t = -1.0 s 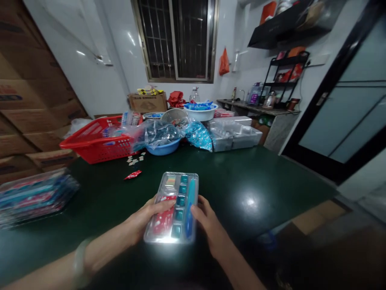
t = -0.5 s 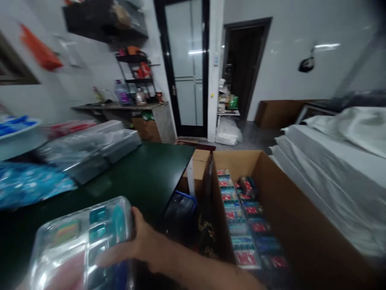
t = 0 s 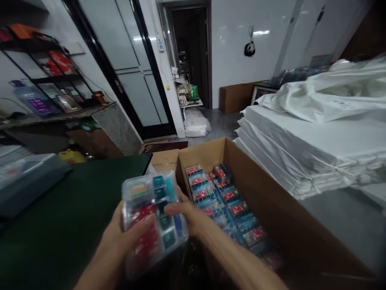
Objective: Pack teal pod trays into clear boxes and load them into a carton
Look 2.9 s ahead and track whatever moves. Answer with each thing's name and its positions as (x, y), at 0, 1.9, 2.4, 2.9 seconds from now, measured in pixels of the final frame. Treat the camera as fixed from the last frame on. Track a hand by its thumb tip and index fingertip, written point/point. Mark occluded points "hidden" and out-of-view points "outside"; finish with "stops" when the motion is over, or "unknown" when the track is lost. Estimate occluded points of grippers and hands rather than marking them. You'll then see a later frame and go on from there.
stack of clear boxes with teal pods: (154, 222) (190, 172) (186, 174) (196, 171)
left hand: (155, 216)/(143, 199) (188, 175)/(187, 174) (185, 178)/(184, 175) (198, 173)/(186, 166)

